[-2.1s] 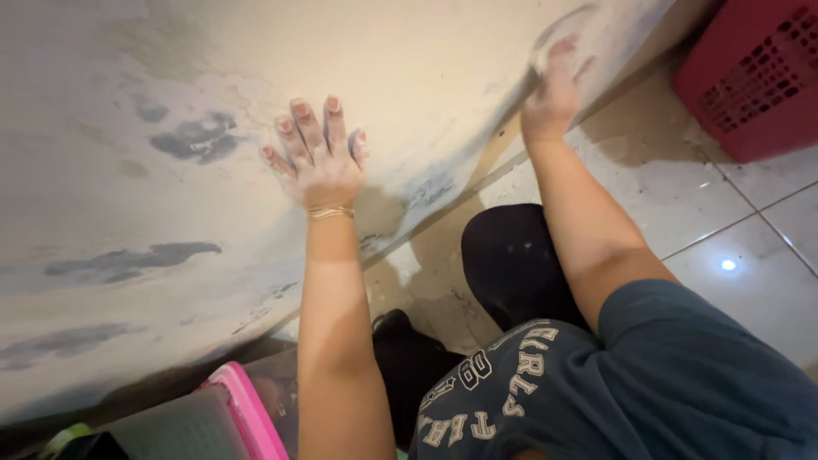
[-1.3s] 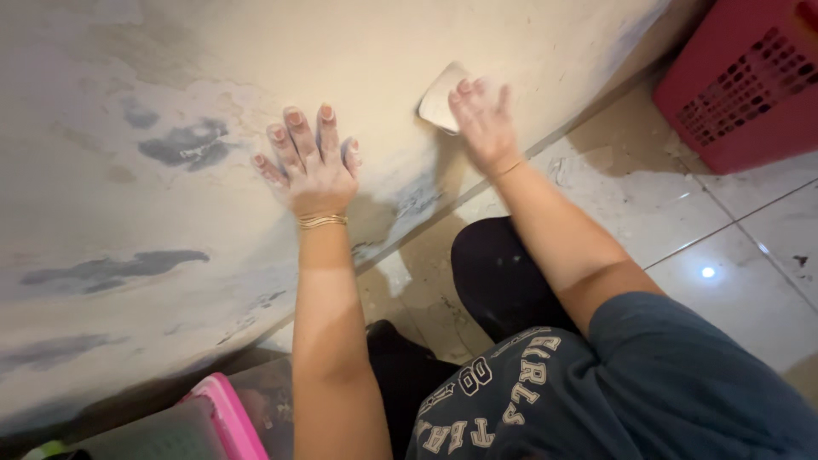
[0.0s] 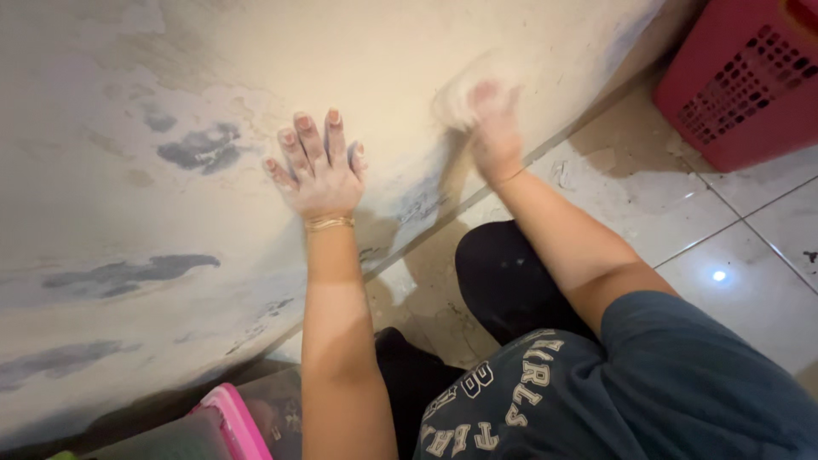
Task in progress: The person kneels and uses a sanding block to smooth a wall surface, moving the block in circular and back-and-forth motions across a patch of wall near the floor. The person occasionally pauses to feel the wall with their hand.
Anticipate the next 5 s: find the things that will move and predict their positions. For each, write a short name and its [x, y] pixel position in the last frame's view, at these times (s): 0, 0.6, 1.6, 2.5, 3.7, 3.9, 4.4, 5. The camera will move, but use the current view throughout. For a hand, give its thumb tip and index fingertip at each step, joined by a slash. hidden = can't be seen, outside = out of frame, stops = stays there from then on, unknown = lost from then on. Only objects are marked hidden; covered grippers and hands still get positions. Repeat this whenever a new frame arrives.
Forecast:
brown sandpaper with white backing: [470, 92] [459, 99] [505, 78] [502, 79] [531, 160] [530, 178] [548, 125] [507, 86]
left hand: [354, 149]/[332, 118] [353, 152]/[330, 119] [354, 154]/[331, 119] [350, 160]/[325, 129] [499, 178]/[480, 132] [519, 179]/[500, 157] [452, 161]/[431, 145] [405, 91]/[401, 44]
right hand: [483, 123]/[474, 97] [495, 106]/[489, 84] [513, 101]/[517, 71] [511, 106]/[511, 72] [552, 164]/[558, 127] [564, 166]/[559, 127] [569, 126]/[553, 125] [509, 114]/[511, 81]

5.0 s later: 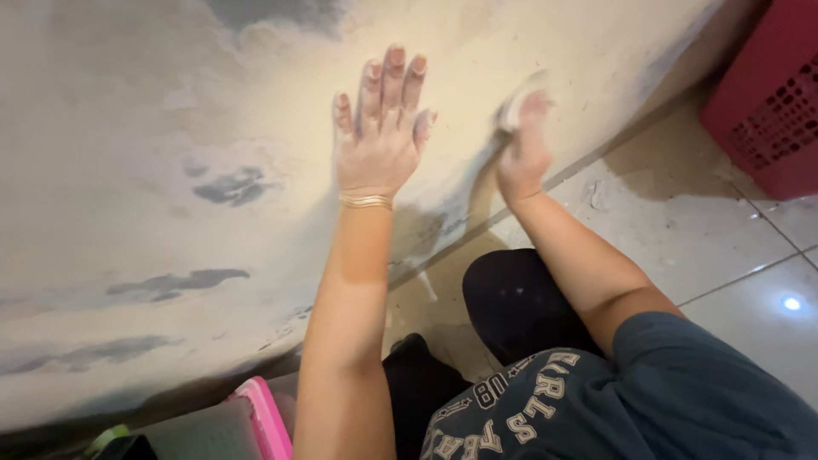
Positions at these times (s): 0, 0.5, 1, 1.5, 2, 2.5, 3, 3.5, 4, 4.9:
brown sandpaper with white backing: [525, 102] [492, 111] [541, 89] [543, 94] [580, 89] [580, 84] [608, 70] [599, 72] [576, 80] [583, 69]
left hand: [418, 112]/[414, 71] [415, 100]/[412, 57] [417, 100]/[415, 56] [416, 96]/[414, 53] [417, 99]/[418, 57] [415, 100]/[414, 58] [412, 99]/[412, 56] [412, 100]/[411, 57] [412, 99]/[411, 57] [418, 99]/[416, 52]
right hand: [527, 129]/[528, 99] [512, 129]/[510, 98] [545, 109]/[549, 79] [544, 116]/[539, 85] [557, 111]/[566, 85] [569, 108]/[565, 77] [583, 105]/[586, 67] [569, 110]/[573, 74] [548, 123]/[551, 85] [560, 109]/[567, 76]

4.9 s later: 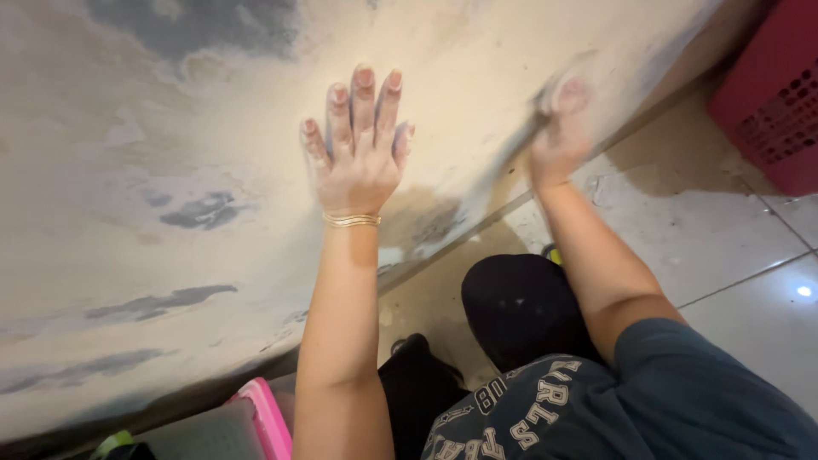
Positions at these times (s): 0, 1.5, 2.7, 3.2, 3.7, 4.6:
brown sandpaper with white backing: [566, 84] [494, 126] [580, 90] [549, 107] [585, 100] [598, 92]
right hand: [545, 124]/[551, 92] [518, 144]/[510, 120] [566, 113]/[568, 87] [553, 125]/[542, 101] [572, 129]/[569, 99] [574, 114]/[580, 86]

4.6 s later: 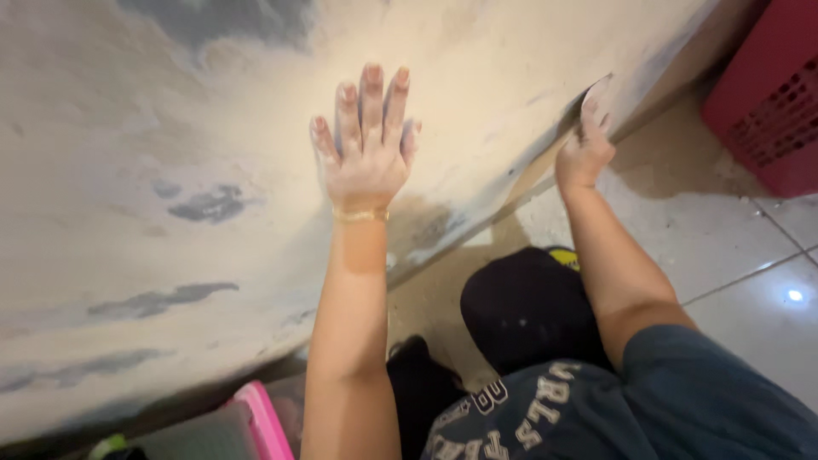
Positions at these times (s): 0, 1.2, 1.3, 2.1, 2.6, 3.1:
brown sandpaper with white backing: [596, 100] [503, 130] [545, 120] [515, 8] [434, 47] outside
left hand: [401, 127]/[397, 84] [402, 130]/[397, 83] [402, 129]/[397, 84] [404, 166]/[400, 128] [342, 221]/[307, 195] [317, 160]/[294, 113]
right hand: [572, 121]/[578, 93] [521, 145]/[510, 124] [550, 136]/[540, 111] [517, 70]/[508, 33] [469, 54]/[450, 22] [506, 25]/outside

